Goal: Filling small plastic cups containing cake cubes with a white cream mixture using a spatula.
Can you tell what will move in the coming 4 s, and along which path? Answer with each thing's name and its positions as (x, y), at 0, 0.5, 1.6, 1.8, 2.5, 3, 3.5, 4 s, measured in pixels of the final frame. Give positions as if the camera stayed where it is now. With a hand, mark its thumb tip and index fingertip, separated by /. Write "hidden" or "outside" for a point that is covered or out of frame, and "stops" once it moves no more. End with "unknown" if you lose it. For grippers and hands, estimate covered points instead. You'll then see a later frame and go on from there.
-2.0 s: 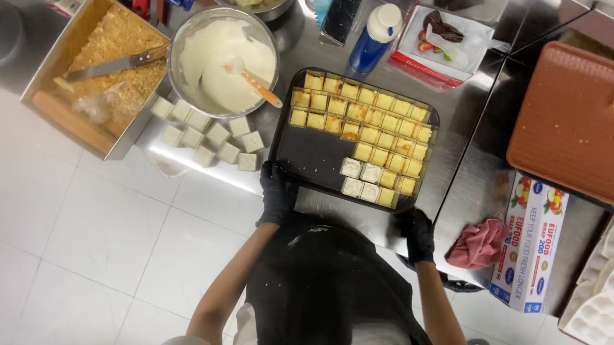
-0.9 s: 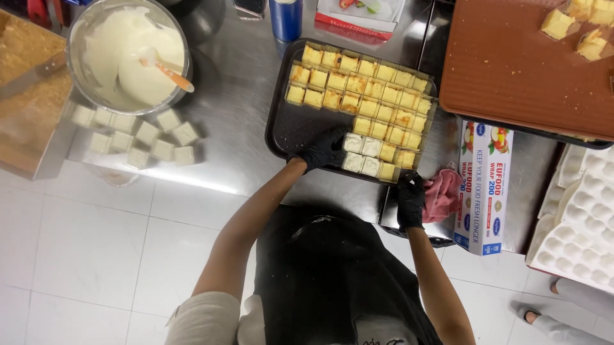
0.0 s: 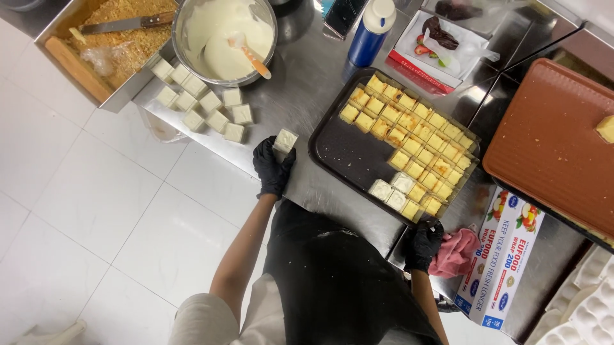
square cup of white cream: (285, 142) (289, 142) (283, 137) (284, 138) (285, 145) (268, 117) stops
square cup of white cream: (381, 190) (381, 190) (381, 190) (381, 190) (381, 190) (381, 190) (375, 195) (287, 154)
left hand: (294, 150)/(275, 137) (297, 153)/(277, 132) (293, 144)/(274, 129) (293, 149)/(277, 133) (293, 157)/(277, 137) (277, 144)/(263, 150) (372, 204)/(377, 184) (297, 163)/(279, 146)
right hand: (422, 224)/(429, 220) (424, 222)/(427, 218) (415, 227)/(432, 217) (411, 228)/(432, 218) (419, 232)/(429, 224) (417, 229)/(427, 222) (408, 230)/(418, 222) (418, 229)/(426, 221)

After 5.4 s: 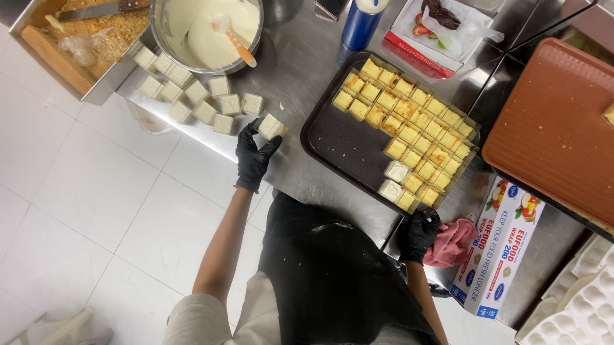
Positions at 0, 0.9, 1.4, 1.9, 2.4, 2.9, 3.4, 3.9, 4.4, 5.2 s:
square cup of white cream: (272, 127) (257, 124) (249, 126) stops
square cup of white cream: (390, 191) (390, 191) (391, 192) (377, 189) (278, 152) (277, 145) (275, 149) (272, 147) (275, 148) (259, 146)
left hand: (279, 139)/(261, 123) (268, 140)/(245, 122) (385, 201)/(388, 178) (371, 205)/(375, 176) (287, 159)/(267, 142) (289, 157)/(270, 140) (287, 157)/(268, 141) (282, 157)/(266, 140) (284, 157)/(267, 140) (337, 175)/(336, 167)
right hand: (412, 217)/(424, 207) (421, 212)/(423, 209) (408, 216)/(418, 209) (432, 216)/(427, 212) (428, 212)/(430, 206) (421, 211)/(425, 205) (427, 213)/(426, 206) (420, 211)/(425, 204) (421, 208)/(424, 203) (413, 216)/(422, 208)

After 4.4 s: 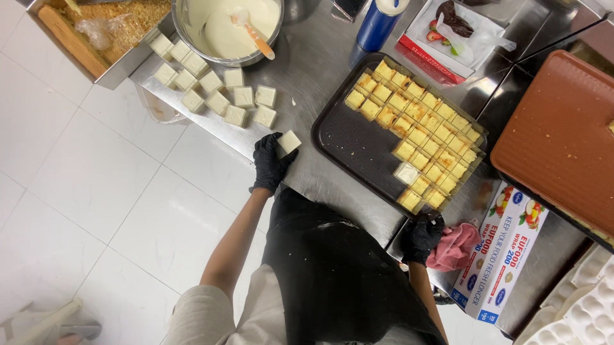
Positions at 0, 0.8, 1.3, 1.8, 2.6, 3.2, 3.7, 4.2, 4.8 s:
square cup of white cream: (289, 142) (275, 139) stops
square cup of white cream: (407, 173) (407, 173) (391, 186) (334, 156) (301, 157) (298, 157) (297, 155) (312, 133) (340, 152)
left hand: (296, 152)/(280, 135) (347, 174)/(347, 165) (382, 194)/(384, 169) (338, 169)/(322, 151) (306, 167)/(291, 149) (305, 165)/(288, 149) (303, 163)/(286, 145) (316, 145)/(304, 119) (303, 131)/(366, 137)
right hand: (426, 213)/(428, 208) (417, 220)/(426, 213) (415, 226)/(420, 222) (424, 224)/(427, 218) (422, 214)/(429, 209) (422, 216)/(429, 209) (422, 215)/(427, 210) (424, 218)/(430, 211) (425, 219)/(430, 213)

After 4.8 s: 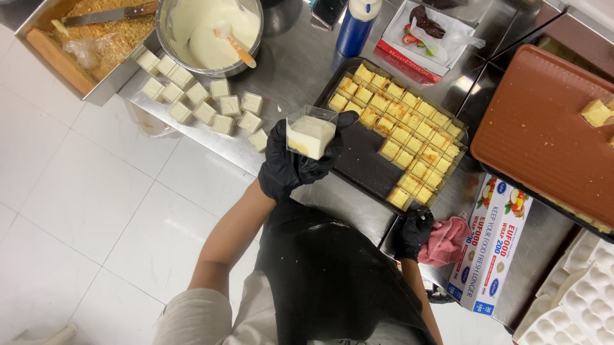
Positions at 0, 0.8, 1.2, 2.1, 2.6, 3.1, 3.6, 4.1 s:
square cup of white cream: (311, 133) (325, 137) (318, 131) (256, 164) (230, 145) stops
pink cloth: (445, 241) (445, 241) (445, 241) (441, 232) (349, 188) (286, 100) (298, 84) (217, 138)
left hand: (279, 122)/(341, 126) (303, 146)/(329, 125) (310, 149)/(311, 106) (269, 172)/(246, 159) (255, 162)/(222, 148) (228, 184)/(215, 174) (222, 112)/(229, 98) (337, 91)/(346, 81)
right hand: (413, 212)/(417, 205) (415, 211)/(418, 206) (417, 211)/(418, 207) (423, 242)/(447, 234) (364, 193)/(369, 184) (280, 118)/(282, 98) (306, 88)/(312, 70) (231, 146)/(238, 122)

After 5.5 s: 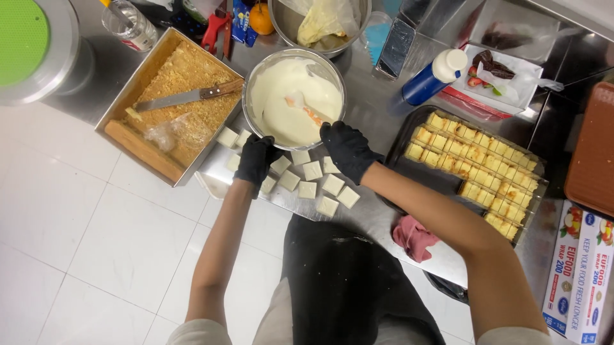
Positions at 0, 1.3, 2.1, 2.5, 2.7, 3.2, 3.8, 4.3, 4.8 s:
steel bowl of cream: (295, 99) (396, 135) (424, 145) (425, 152) (431, 162) (433, 141) (442, 150) (432, 140) (436, 144)
orange-handled spatula: (309, 112) (378, 158) (435, 170) (410, 181) (442, 159) (469, 189) (416, 185) (418, 177) (444, 151)
left hand: (269, 138)/(269, 134) (349, 156)/(353, 141) (374, 169)/(379, 157) (374, 172)/(380, 158) (376, 174)/(382, 163) (381, 163)/(386, 147) (391, 168)/(396, 159) (383, 165)/(387, 153) (387, 169)/(392, 157)
right hand: (329, 139)/(328, 128) (387, 198)/(391, 171) (425, 203)/(446, 175) (437, 211)/(431, 186) (475, 174)/(463, 153) (494, 202)/(489, 197) (431, 215)/(430, 194) (428, 202)/(433, 178) (438, 189)/(440, 166)

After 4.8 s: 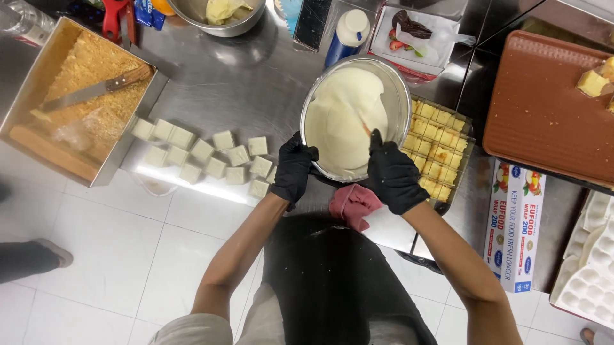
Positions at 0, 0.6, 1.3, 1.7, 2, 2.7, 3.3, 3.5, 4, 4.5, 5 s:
steel bowl of cream: (355, 119) (351, 115) (348, 109) (351, 114) (353, 114) (349, 114) (349, 118) (348, 108) (397, 100) stops
orange-handled spatula: (364, 125) (360, 129) (345, 161) (336, 161) (335, 163) (356, 123) (361, 95) (406, 119) (450, 140) (441, 147) (441, 165)
left hand: (315, 151)/(317, 139) (314, 150)/(311, 142) (310, 142)/(312, 131) (312, 145)/(314, 136) (314, 146)/(316, 133) (309, 148)/(312, 139) (308, 149)/(309, 137) (305, 144)/(306, 122) (342, 130)/(343, 124) (345, 132)/(347, 126) (347, 133)/(351, 127)
right hand: (366, 164)/(364, 140) (364, 161)/(364, 137) (369, 177)/(378, 189) (363, 185)/(359, 163) (357, 184)/(354, 165) (354, 156)/(357, 153) (398, 101)/(387, 76) (436, 131)/(430, 113) (471, 170)/(472, 159) (460, 175)/(458, 162) (460, 195)/(454, 179)

